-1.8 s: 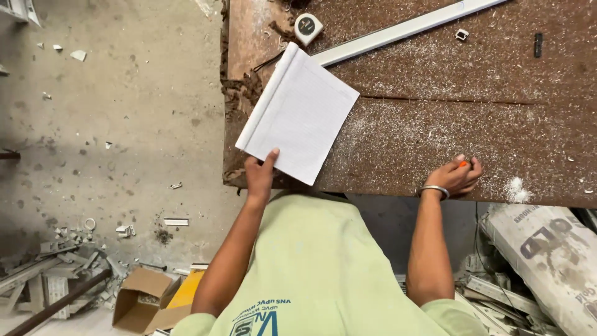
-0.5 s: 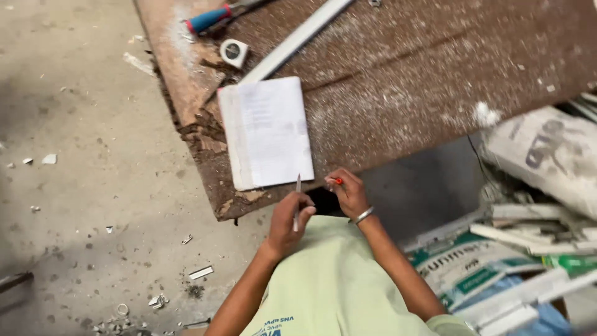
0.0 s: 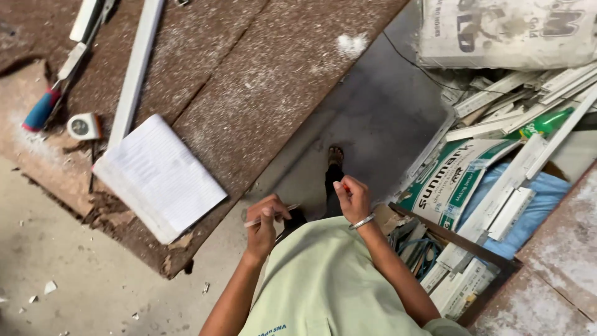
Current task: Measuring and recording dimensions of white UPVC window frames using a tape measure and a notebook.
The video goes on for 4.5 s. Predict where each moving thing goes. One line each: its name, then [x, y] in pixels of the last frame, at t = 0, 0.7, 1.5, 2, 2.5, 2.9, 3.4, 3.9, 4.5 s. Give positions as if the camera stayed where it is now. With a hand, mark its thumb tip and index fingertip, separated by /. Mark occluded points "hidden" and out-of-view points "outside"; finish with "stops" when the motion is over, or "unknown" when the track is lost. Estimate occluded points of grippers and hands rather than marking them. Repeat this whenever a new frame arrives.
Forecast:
ballpoint pen: [269, 217] [389, 26] hidden hidden hidden hidden outside hidden hidden
left hand: [266, 208]/[287, 218] [394, 1]/[403, 11] outside outside outside outside outside outside outside
right hand: [334, 183]/[344, 191] [500, 71]/[491, 74] outside outside outside outside outside outside outside

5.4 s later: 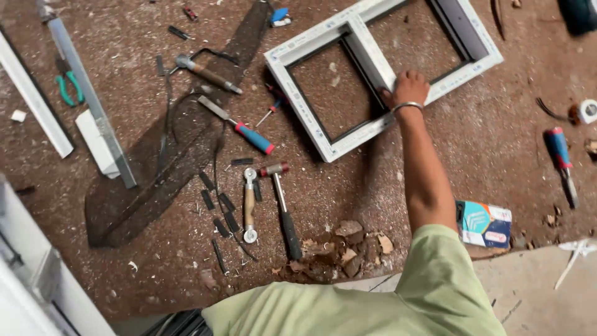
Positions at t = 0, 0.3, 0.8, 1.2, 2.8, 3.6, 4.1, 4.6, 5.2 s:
white UPVC window frame: [382, 61] [384, 74] [343, 82] [298, 49] [48, 152] outside outside stops
right hand: [381, 90]/[402, 74] [377, 96]/[394, 94] [339, 113]/[356, 99] [290, 133]/[313, 132] outside outside outside outside outside

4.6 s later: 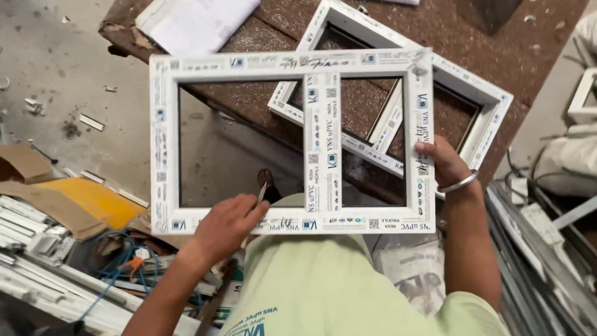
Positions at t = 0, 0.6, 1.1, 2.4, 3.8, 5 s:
ballpoint pen: [260, 196] [320, 127] [355, 99] [243, 3] hidden [258, 26]
white UPVC window frame with handwriting: [293, 142] [378, 104] [403, 80] [399, 50] [403, 21] outside
left hand: [256, 230]/[264, 205] [300, 140]/[325, 129] [345, 110]/[356, 104] outside/[270, 3] [276, 53]/[264, 49] [262, 35]/[258, 32]
right hand: [423, 143]/[405, 145] [453, 169]/[444, 165] [463, 139]/[475, 140] [325, 61]/[334, 56] [275, 36]/[305, 27] [265, 26]/[295, 8]

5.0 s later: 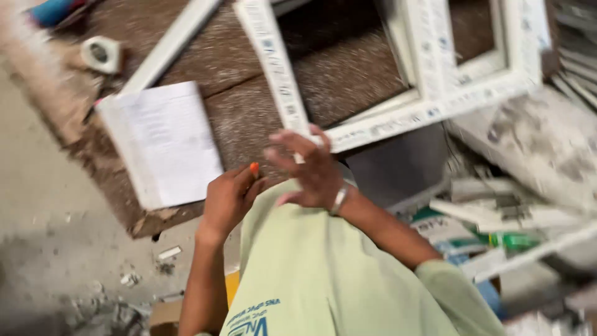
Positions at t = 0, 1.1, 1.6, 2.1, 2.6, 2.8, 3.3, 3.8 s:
ballpoint pen: [250, 177] [186, 175] [186, 177] [186, 174] [178, 189] [191, 203] [358, 197] [373, 174]
orange pen cap: [255, 169] [190, 193] [191, 194] [191, 191] [179, 207] [195, 231] [360, 210] [376, 183]
white UPVC window frame with handwriting: [396, 47] [355, 60] [353, 66] [354, 66] [412, 55] [422, 60] [445, 58] [391, 80]
left hand: [263, 180]/[255, 180] [183, 152]/[179, 153] [182, 152]/[177, 154] [182, 150]/[178, 152] [178, 160]/[177, 161] [193, 175]/[198, 169] [366, 177]/[359, 147] [366, 159]/[362, 140]
right hand: [276, 203]/[272, 151] [346, 140]/[355, 132] [348, 141]/[356, 132] [348, 142]/[356, 133] [348, 149]/[357, 141] [332, 155]/[341, 145] [429, 150]/[441, 135] [578, 87]/[584, 62]

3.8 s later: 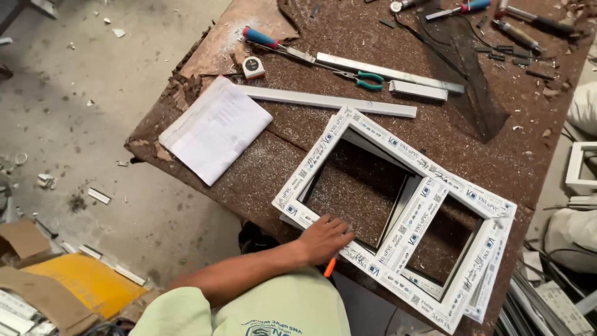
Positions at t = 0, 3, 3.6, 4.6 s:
ballpoint pen: [333, 260] [402, 264] [388, 307] hidden
orange pen cap: [329, 268] [397, 268] [383, 315] hidden
white UPVC window frame with handwriting: [392, 217] outside [576, 328] [455, 332]
white UPVC window frame: [403, 217] [403, 217] [418, 242] [413, 240]
left hand: [338, 248]/[347, 234] [425, 275]/[416, 256] [394, 312]/[399, 294] [291, 228]/[328, 215]
right hand: [481, 325]/[492, 318] outside outside outside

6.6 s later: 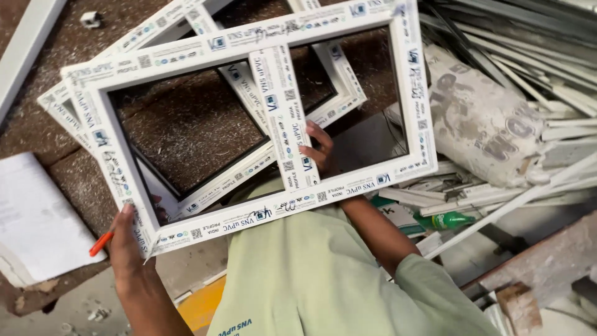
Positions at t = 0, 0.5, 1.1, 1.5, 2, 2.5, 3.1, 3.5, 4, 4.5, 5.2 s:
ballpoint pen: [108, 237] [117, 232] [136, 210] [141, 218] [136, 221] [142, 221] [140, 222] [140, 217] [136, 210] [135, 208] [140, 219]
orange pen cap: [100, 245] [111, 238] [128, 218] [134, 226] [130, 228] [137, 228] [135, 229] [135, 226] [129, 219] [127, 218] [136, 233]
white UPVC window frame with handwriting: [261, 123] [271, 116] [296, 114] [300, 115] [293, 114] [293, 107] [292, 106] [292, 103] [294, 99] [289, 100] [278, 86]
left hand: [128, 207]/[139, 199] [140, 200]/[152, 189] [154, 180]/[169, 166] [159, 188]/[175, 175] [152, 189]/[166, 174] [158, 186]/[170, 173] [155, 188]/[166, 172] [154, 184]/[167, 168] [153, 177]/[167, 162] [151, 177]/[165, 161] [149, 193]/[159, 178]
right hand: [287, 156]/[305, 144] [294, 158]/[304, 146] [301, 144]/[324, 132] [300, 147]/[327, 132] [296, 146]/[322, 124] [296, 147]/[321, 126] [295, 146]/[322, 126] [296, 144]/[323, 126] [296, 146]/[322, 127] [292, 144]/[318, 128] [451, 103]/[428, 86]

